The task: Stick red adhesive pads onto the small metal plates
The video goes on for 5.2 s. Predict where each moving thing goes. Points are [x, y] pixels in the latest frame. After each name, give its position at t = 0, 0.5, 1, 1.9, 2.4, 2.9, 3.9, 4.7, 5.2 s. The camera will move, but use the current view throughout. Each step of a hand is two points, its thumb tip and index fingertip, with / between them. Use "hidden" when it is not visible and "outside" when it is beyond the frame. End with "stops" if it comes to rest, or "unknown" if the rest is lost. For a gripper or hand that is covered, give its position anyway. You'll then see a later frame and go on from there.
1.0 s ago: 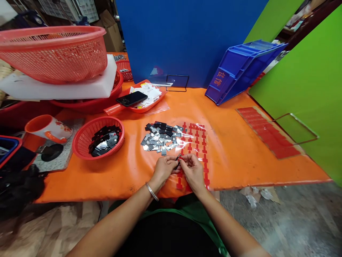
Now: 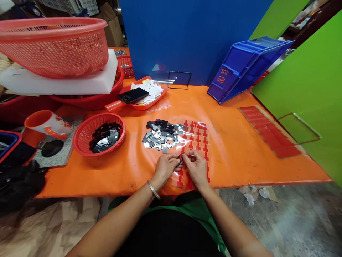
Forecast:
small dark metal plate: [180, 161] [180, 160] [173, 151] hidden hidden hidden hidden hidden hidden
small dark metal plate: hidden hidden hidden [169, 146] [166, 142] [161, 155] [160, 154] [189, 117] [189, 117]
red adhesive pad: [181, 157] [181, 157] [174, 148] hidden hidden hidden hidden hidden hidden
left hand: [182, 160]/[181, 157] [181, 160]/[182, 158] [174, 151]/[173, 148] [155, 147]/[160, 145] [161, 151]/[163, 145] [157, 158]/[161, 156] [161, 154]/[163, 154] [192, 117]/[190, 119] unknown
right hand: [184, 154]/[185, 157] [182, 154]/[189, 148] [184, 149]/[182, 153] [173, 145]/[169, 145] [168, 145]/[164, 142] [169, 155]/[163, 148] [182, 140]/[179, 139] [199, 123]/[196, 123] unknown

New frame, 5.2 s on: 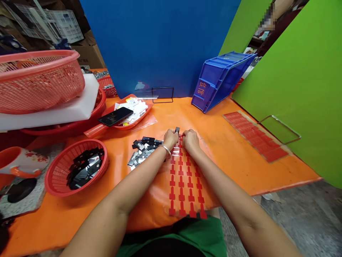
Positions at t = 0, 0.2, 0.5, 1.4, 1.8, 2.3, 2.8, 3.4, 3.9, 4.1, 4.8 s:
small dark metal plate: [175, 132] [176, 132] [176, 132] [170, 177] [170, 178] stops
red adhesive pad: [181, 136] [181, 136] [183, 136] [174, 178] [174, 178] [174, 178] [174, 176] stops

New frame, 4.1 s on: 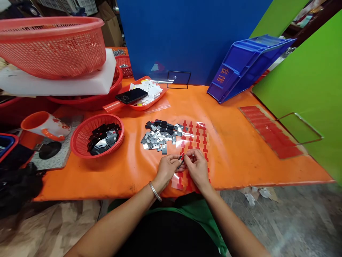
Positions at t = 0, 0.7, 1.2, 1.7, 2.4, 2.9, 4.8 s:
small dark metal plate: [181, 160] [181, 160] [166, 149] [102, 144] hidden hidden hidden
small dark metal plate: hidden hidden hidden hidden [156, 143] [163, 160] hidden
red adhesive pad: [183, 156] [182, 156] [168, 145] [142, 141] [105, 135] stops
left hand: [182, 160]/[183, 158] [185, 160]/[184, 159] [165, 149]/[167, 145] [112, 136]/[115, 132] [153, 150]/[151, 145] [159, 160]/[163, 159] unknown
right hand: [186, 154]/[187, 157] [184, 154]/[186, 157] [184, 154]/[185, 161] [163, 144]/[160, 145] [160, 140]/[158, 144] [169, 162]/[162, 155] [204, 124]/[200, 125]

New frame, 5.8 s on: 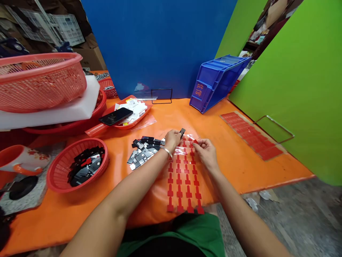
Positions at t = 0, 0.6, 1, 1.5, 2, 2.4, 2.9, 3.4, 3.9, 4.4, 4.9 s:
small dark metal plate: [182, 133] [169, 177] [168, 178] [168, 177] [168, 177] [169, 180] [169, 180] [168, 179] [167, 180] [168, 183] [138, 167]
red adhesive pad: [194, 142] [173, 177] [172, 177] [172, 177] [171, 175] [171, 176] [170, 175] [170, 176] [168, 176] [169, 179] [139, 163]
left hand: [183, 133]/[183, 135] [171, 184]/[172, 177] [171, 184]/[171, 176] [170, 184]/[171, 177] [170, 179]/[171, 177] [170, 180]/[170, 178] [171, 180]/[170, 178] [171, 180]/[170, 178] [170, 180]/[170, 178] [171, 180]/[171, 179] [136, 167]/[139, 162]
right hand: [193, 143]/[198, 143] [171, 178]/[176, 176] [170, 178]/[176, 176] [170, 178]/[175, 177] [171, 177]/[174, 178] [174, 176]/[174, 177] [172, 174]/[174, 176] [171, 174]/[174, 175] [167, 176]/[172, 173] [168, 173]/[172, 180] [170, 168]/[171, 175]

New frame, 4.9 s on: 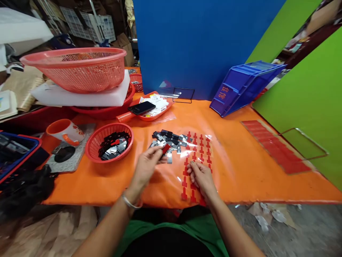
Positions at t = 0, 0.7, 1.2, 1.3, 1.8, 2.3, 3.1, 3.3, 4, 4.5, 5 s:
clear sheet of red adhesive pads: [198, 166] [198, 166] [198, 166] [198, 166] [198, 166] [198, 166] [198, 166] [198, 166] [198, 166] [198, 166] [213, 150]
small dark metal plate: hidden hidden [161, 157] [160, 156] [160, 163] [164, 170] [166, 170] [165, 170] [156, 166] stops
left hand: [165, 150]/[164, 148] [157, 162]/[158, 160] [155, 156]/[154, 153] [153, 155]/[154, 154] [153, 160]/[155, 157] [160, 171]/[161, 175] [163, 172]/[165, 170] [162, 172]/[165, 171] [157, 168]/[157, 166] stops
right hand: [191, 160]/[189, 167] [180, 165]/[178, 168] [165, 158]/[161, 155] [165, 158]/[162, 155] [167, 163]/[165, 165] [172, 170]/[170, 175] [172, 174]/[166, 167] [170, 173]/[165, 168] [192, 169]/[179, 170] [183, 171]/[180, 173] [215, 139]/[217, 142]

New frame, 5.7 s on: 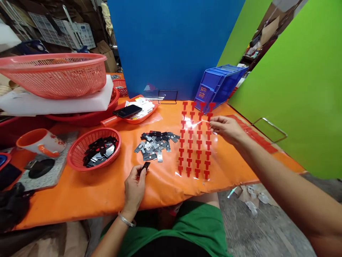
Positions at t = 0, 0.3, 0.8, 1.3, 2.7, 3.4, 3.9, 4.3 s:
clear sheet of red adhesive pads: [195, 141] [191, 151] stops
small dark metal plate: [145, 167] [145, 167] [147, 166] [162, 165] [169, 174] stops
red adhesive pad: [180, 170] [179, 175] [180, 175] [180, 174] [174, 176] [171, 176] stops
left hand: [145, 169]/[146, 167] [146, 169]/[146, 167] [148, 168]/[146, 167] [166, 164]/[162, 166] [170, 180]/[170, 174] stops
right hand: [208, 123]/[211, 121] [201, 133]/[203, 132] [180, 172]/[180, 175] [181, 171]/[179, 171] [171, 177]/[176, 175] [170, 177]/[174, 175] stops

